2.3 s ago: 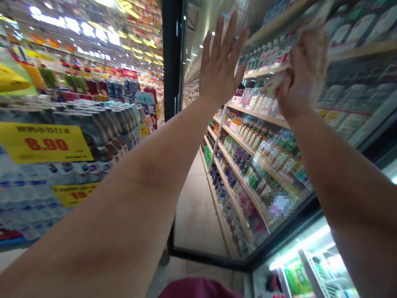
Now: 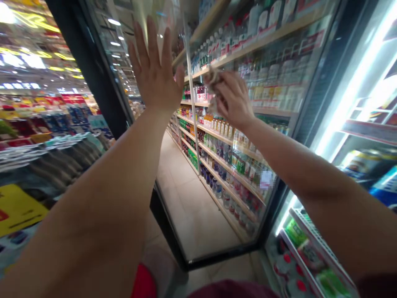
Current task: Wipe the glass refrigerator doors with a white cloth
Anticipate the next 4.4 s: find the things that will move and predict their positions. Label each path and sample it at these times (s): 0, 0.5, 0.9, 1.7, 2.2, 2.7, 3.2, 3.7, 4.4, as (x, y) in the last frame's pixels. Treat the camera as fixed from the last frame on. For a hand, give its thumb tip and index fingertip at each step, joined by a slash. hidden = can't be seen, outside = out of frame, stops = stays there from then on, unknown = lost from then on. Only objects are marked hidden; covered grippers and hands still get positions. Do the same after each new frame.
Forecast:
white cloth: (214, 85) (223, 68) (213, 88) (254, 80) (283, 77) (302, 78) (298, 55) (281, 69) (226, 112)
left hand: (181, 65)/(170, 29) (177, 78)/(166, 43) (185, 111)/(175, 89) (186, 111)/(173, 88) (184, 111)/(175, 88) (185, 110)/(175, 88) (185, 110)/(175, 87) (185, 111)/(175, 88) (183, 113)/(173, 92)
right hand: (221, 96)/(216, 84) (227, 92)/(222, 75) (216, 105)/(210, 85) (246, 98)/(248, 77) (269, 97)/(277, 77) (284, 93)/(291, 75) (283, 75)/(293, 55) (266, 94)/(270, 75) (231, 122)/(226, 108)

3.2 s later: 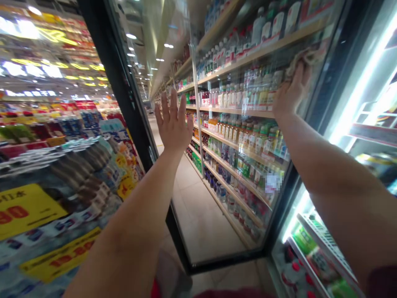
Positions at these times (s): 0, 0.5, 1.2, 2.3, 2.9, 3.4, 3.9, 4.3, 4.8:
white cloth: (301, 63) (285, 76) (233, 116) (227, 146) (223, 134) (194, 142) (194, 153) (164, 110) (185, 185)
left hand: (195, 115)/(186, 94) (195, 115)/(187, 95) (193, 117)/(184, 98) (196, 149)/(194, 133) (197, 151)/(194, 134) (197, 152)/(197, 136) (197, 167)/(201, 156) (185, 121)/(169, 104) (194, 191)/(191, 178)
right hand: (287, 81)/(296, 62) (271, 99)/(274, 81) (237, 126)/(232, 112) (232, 156)/(224, 148) (223, 147)/(221, 130) (217, 143)/(211, 126) (239, 138)/(242, 122) (239, 142)/(241, 125) (241, 142)/(242, 126)

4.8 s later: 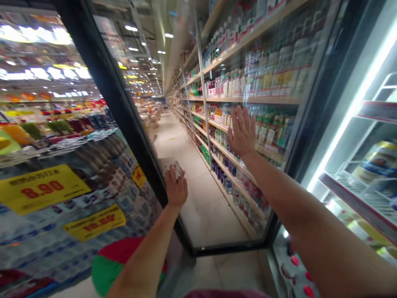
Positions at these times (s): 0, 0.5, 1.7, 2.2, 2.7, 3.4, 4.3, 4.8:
white cloth: (176, 171) (186, 150) (150, 122) (170, 117) (173, 135) (175, 142) (178, 152) (205, 167)
left hand: (184, 176)/(182, 164) (194, 161)/(198, 150) (168, 140)/(168, 124) (182, 132)/(182, 117) (183, 147)/(184, 134) unknown

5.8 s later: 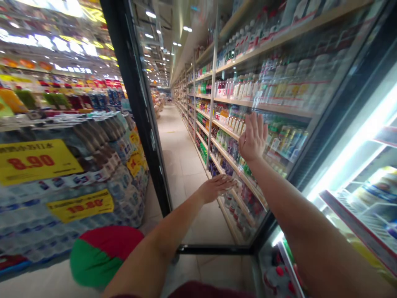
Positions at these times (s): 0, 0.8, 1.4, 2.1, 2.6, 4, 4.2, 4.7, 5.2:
white cloth: (230, 184) (177, 122) (222, 121) (215, 143) (256, 136) (240, 157) (237, 168) (249, 173) (266, 174)
left hand: (224, 188)/(233, 187) (187, 141)/(188, 128) (220, 135)/(226, 121) (207, 144)/(202, 129) (205, 148)/(204, 131) (205, 154)/(205, 138) stops
right hand: (243, 135)/(246, 116) (242, 135)/(244, 116) (238, 136)/(244, 119) (216, 150)/(211, 139) (249, 151)/(246, 138) (234, 168)/(229, 162) (235, 177)/(229, 169) (245, 182)/(242, 171) (264, 177)/(272, 165)

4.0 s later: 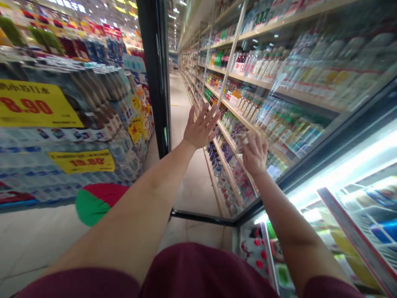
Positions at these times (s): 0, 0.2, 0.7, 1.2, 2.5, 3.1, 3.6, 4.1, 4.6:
white cloth: (251, 141) (245, 152) (255, 159) (272, 162) (279, 146) (269, 118) (252, 109) (267, 85) (244, 105)
right hand: (242, 151)/(238, 144) (241, 160)/(237, 151) (249, 167)/(249, 156) (270, 165)/(280, 155) (274, 155)/(289, 142) (257, 135)/(260, 118) (245, 127)/(247, 108) (257, 107)/(261, 83) (240, 117)/(240, 99)

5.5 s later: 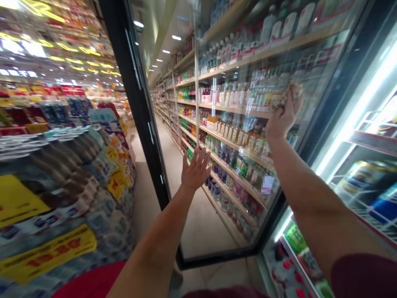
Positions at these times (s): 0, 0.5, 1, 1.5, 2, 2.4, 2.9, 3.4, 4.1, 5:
white cloth: (289, 94) (304, 69) (288, 67) (249, 113) (255, 62) (243, 52) (247, 64) (268, 62) (297, 83) (270, 76)
left hand: (210, 166)/(211, 152) (210, 166)/(212, 152) (209, 139)/(212, 120) (215, 98)/(210, 68) (214, 107)/(211, 70) (212, 101)/(208, 70) (212, 98)/(206, 68) (210, 99)/(202, 69) (218, 98)/(203, 67) (217, 100)/(207, 68)
right hand: (279, 114)/(286, 94) (295, 83)/(304, 65) (281, 82)/(282, 63) (251, 122)/(246, 110) (250, 89)/(249, 61) (242, 78)/(234, 58) (247, 80)/(243, 55) (263, 84)/(263, 62) (288, 105)/(297, 82) (264, 96)/(263, 75)

